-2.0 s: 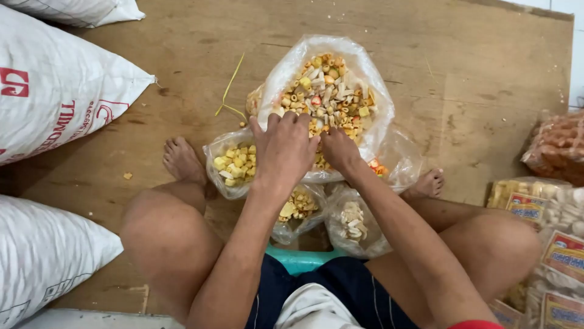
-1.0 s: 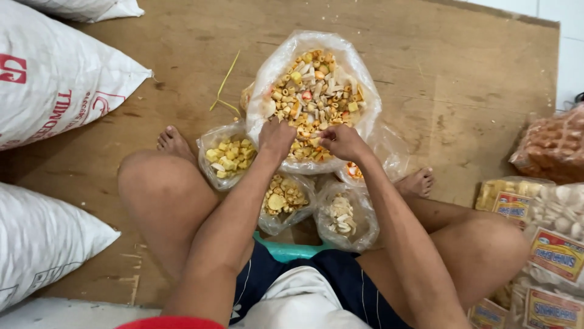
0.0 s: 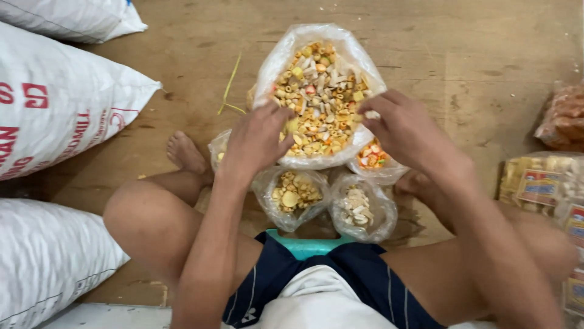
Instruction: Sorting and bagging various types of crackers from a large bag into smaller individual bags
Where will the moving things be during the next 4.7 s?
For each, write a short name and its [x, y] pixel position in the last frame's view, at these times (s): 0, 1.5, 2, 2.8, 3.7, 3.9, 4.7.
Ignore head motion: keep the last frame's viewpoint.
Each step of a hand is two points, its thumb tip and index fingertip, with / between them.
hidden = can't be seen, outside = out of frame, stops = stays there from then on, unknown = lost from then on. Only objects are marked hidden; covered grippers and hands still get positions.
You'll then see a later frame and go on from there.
yellow cracker piece: hidden hidden hidden hidden [312, 111] [323, 110] [327, 111]
left hand: [292, 138]/[292, 120] [325, 138]/[314, 107] [239, 141]/[246, 137] [274, 160]/[265, 137] [307, 133]/[310, 105] [322, 133]/[325, 103] [327, 129]/[331, 112]
right hand: [364, 126]/[361, 114] [313, 125]/[319, 106] [344, 85]/[345, 78] [335, 120]/[336, 120] [320, 121]/[317, 118] [328, 121]/[325, 115] [335, 112]/[331, 103]

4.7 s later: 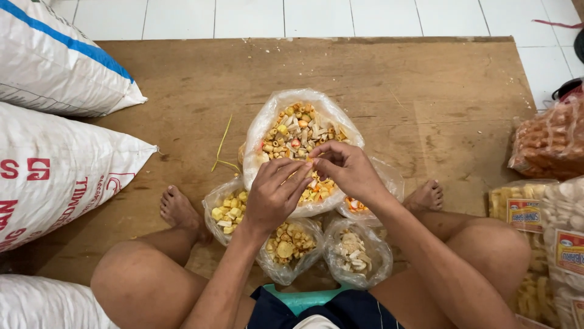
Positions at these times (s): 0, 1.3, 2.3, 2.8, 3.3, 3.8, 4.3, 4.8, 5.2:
yellow cracker piece: [309, 162] [301, 165] [291, 185] hidden hidden hidden hidden hidden hidden
left hand: [311, 178]/[313, 163] [297, 171]/[296, 165] [286, 192]/[285, 187] [230, 211]/[229, 207] [257, 206]/[258, 197] [271, 200]/[271, 193] [278, 172]/[281, 165] [282, 164]/[285, 162] [281, 163]/[288, 153]
right hand: [317, 162]/[313, 154] [308, 173]/[305, 161] [301, 191]/[295, 174] [314, 165]/[308, 152] [322, 173]/[313, 164] [321, 175]/[321, 170] [319, 181]/[320, 174] [331, 186]/[333, 181] [329, 186]/[327, 179]

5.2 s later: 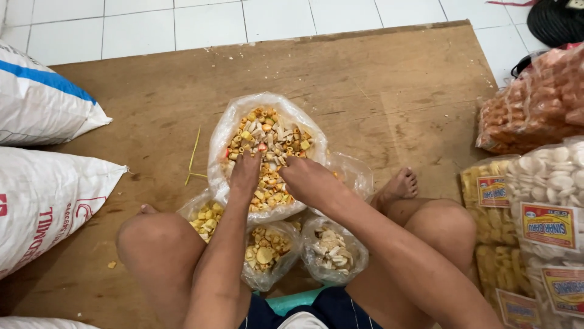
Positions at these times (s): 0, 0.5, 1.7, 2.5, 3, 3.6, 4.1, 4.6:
left hand: [252, 169]/[257, 159] [249, 168]/[255, 162] [193, 226]/[198, 216] [231, 226]/[233, 210] [246, 191]/[248, 187] [245, 190]/[249, 192] [247, 178]/[246, 175] [253, 190]/[258, 184]
right hand: [294, 189]/[293, 182] [291, 189]/[292, 181] [273, 202]/[280, 196] [278, 237]/[271, 230] [303, 215]/[292, 202] [321, 193]/[311, 180] [306, 175]/[297, 167] [283, 183]/[287, 172]

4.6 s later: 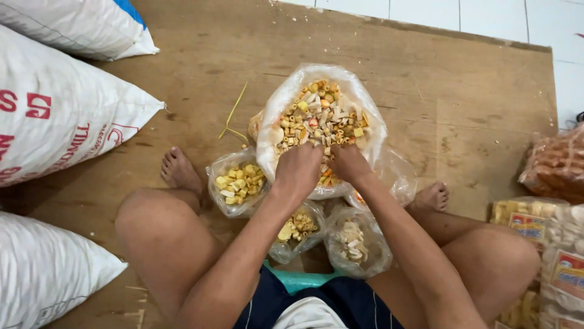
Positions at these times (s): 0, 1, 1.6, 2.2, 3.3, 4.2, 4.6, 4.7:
handful of small yellow crackers: hidden hidden hidden hidden [307, 196] [304, 219] [310, 224] hidden
left hand: [311, 167]/[315, 161] [312, 164]/[314, 159] [311, 164]/[315, 159] [307, 165]/[309, 161] [301, 200]/[307, 195] [295, 237]/[300, 218] [284, 217]/[292, 201] [284, 209]/[288, 196]
right hand: [327, 166]/[333, 157] [326, 161]/[331, 152] [327, 167]/[330, 161] [330, 170]/[330, 168] [339, 200]/[333, 191] [303, 231]/[300, 221] [311, 238]/[307, 227] [312, 221]/[306, 215]

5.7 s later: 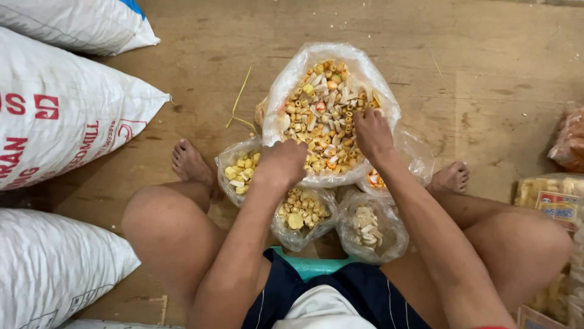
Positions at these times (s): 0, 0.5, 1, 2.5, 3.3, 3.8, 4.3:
left hand: [298, 179]/[298, 159] [306, 156]/[305, 140] [260, 179]/[246, 170] [315, 134]/[323, 121] [303, 138]/[312, 126] [303, 138]/[311, 126] [294, 133]/[300, 122]
right hand: [361, 130]/[358, 121] [316, 144]/[317, 122] [332, 155]/[329, 138] [319, 123]/[314, 113] [280, 162]/[281, 154] [283, 166]/[285, 161] [305, 163]/[303, 157]

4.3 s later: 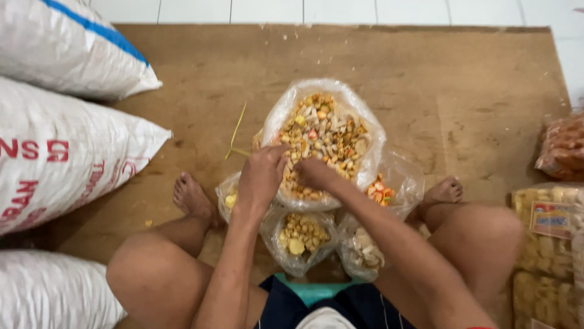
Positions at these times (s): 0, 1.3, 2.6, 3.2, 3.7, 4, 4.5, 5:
pile of mixed crackers: [323, 137] [323, 137] [323, 137] [302, 144] [330, 139] [365, 151] [354, 147] [333, 143]
left hand: [287, 160]/[291, 149] [295, 255]/[300, 241] [293, 209]/[296, 194] [317, 208]/[315, 196] [308, 153]/[313, 139] [339, 135]/[334, 125] [328, 168]/[319, 143] [318, 191]/[307, 170]
right hand: [301, 188]/[298, 182] [307, 255]/[305, 242] [320, 179]/[315, 167] [311, 137]/[313, 112] [313, 192]/[304, 174] [315, 201]/[307, 196] [339, 147]/[332, 136] [331, 184]/[316, 173]

